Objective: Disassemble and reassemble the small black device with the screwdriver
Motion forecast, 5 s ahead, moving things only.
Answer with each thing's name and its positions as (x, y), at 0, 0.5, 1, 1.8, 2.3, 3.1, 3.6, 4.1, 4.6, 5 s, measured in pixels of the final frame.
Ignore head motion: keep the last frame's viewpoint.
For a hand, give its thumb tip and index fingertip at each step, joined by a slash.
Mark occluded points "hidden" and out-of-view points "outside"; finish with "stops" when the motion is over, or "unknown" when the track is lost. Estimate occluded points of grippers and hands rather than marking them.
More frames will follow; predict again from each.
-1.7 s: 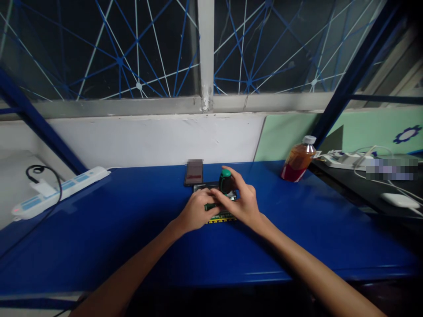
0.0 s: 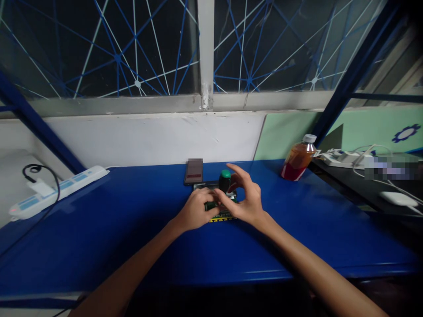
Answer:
green and black screwdriver: (224, 183) (223, 182) (224, 183) (223, 182) (225, 182) (224, 182) (225, 181) (226, 179) (258, 157) (253, 162)
right hand: (221, 191)/(228, 166) (223, 194)/(225, 166) (220, 195)/(224, 166) (224, 193)/(224, 167) (225, 193)/(223, 167) (224, 193)/(224, 167) (224, 193)/(224, 166) (225, 190)/(226, 164) (255, 162)/(262, 143) (251, 167)/(252, 150)

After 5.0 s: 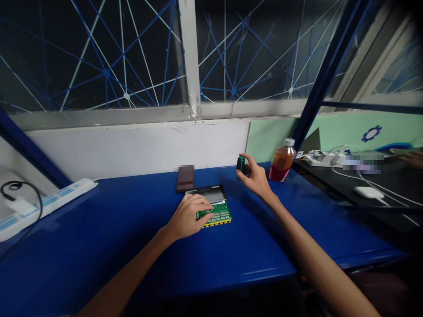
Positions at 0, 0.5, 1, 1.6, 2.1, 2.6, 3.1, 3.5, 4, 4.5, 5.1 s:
green and black screwdriver: (240, 166) (240, 167) (233, 172) (226, 175) (227, 174) (228, 173) (227, 173) (227, 173) (232, 171) (225, 176) (224, 177)
left hand: (214, 215)/(216, 212) (214, 215)/(216, 212) (214, 213)/(214, 208) (213, 214)/(215, 214) (213, 211)/(215, 213) (212, 209)/(214, 211) (212, 207)/(213, 210) (212, 206)/(214, 210) (212, 209)/(216, 208) (217, 222)/(216, 212) (217, 223)/(217, 212)
right hand: (239, 172)/(238, 156) (238, 171)/(240, 155) (231, 171)/(235, 155) (223, 178)/(227, 160) (225, 175)/(230, 158) (226, 175)/(232, 156) (225, 176)/(231, 156) (223, 177)/(232, 155) (228, 176)/(234, 154) (223, 182)/(225, 161) (224, 182)/(224, 163)

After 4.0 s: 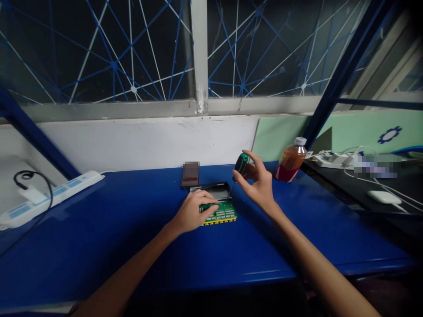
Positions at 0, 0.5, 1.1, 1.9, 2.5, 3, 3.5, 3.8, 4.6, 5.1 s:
green and black screwdriver: (240, 168) (232, 173) (231, 174) (233, 173) stops
left hand: (217, 207)/(221, 205) (222, 219)/(221, 210) stops
right hand: (235, 173)/(243, 151) (230, 179)/(233, 159) (231, 180)/(232, 161) (233, 177)/(231, 160) (232, 177)/(231, 159) (230, 179)/(231, 159) stops

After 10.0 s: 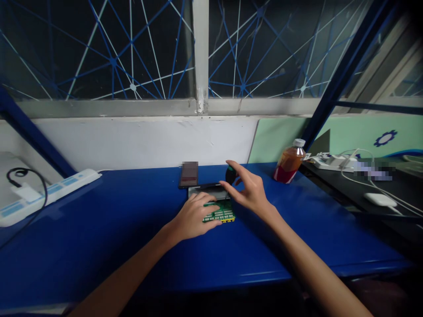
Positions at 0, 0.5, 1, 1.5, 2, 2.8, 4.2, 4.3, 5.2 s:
green and black screwdriver: (230, 176) (231, 175) (230, 175) (230, 173) (229, 174) (229, 175) (243, 168) (243, 168) (240, 168)
right hand: (226, 183)/(227, 162) (227, 181)/(227, 160) (227, 181)/(228, 161) (228, 180)/(228, 159) (227, 182)/(227, 160) (225, 183)/(227, 159) (239, 172)/(242, 156) (239, 172)/(242, 156) (234, 170)/(243, 151)

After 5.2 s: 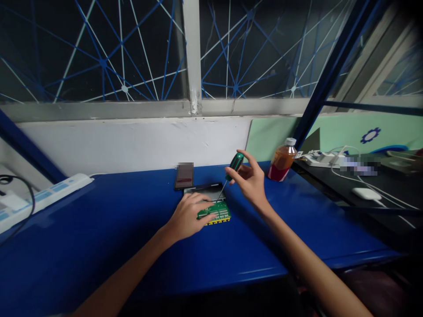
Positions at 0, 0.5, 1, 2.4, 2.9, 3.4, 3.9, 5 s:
green and black screwdriver: (233, 168) (228, 172) (229, 171) (230, 171) (193, 171) (192, 177) stops
left hand: (215, 215)/(216, 208) (215, 212)/(214, 209) (214, 209)/(213, 212) (211, 209)/(212, 204) (195, 199)/(197, 196) (195, 200)/(199, 200) stops
right hand: (228, 170)/(236, 151) (224, 172)/(231, 156) (224, 172)/(233, 155) (225, 175)/(235, 154) (188, 177)/(192, 154) (189, 185)/(190, 163) stops

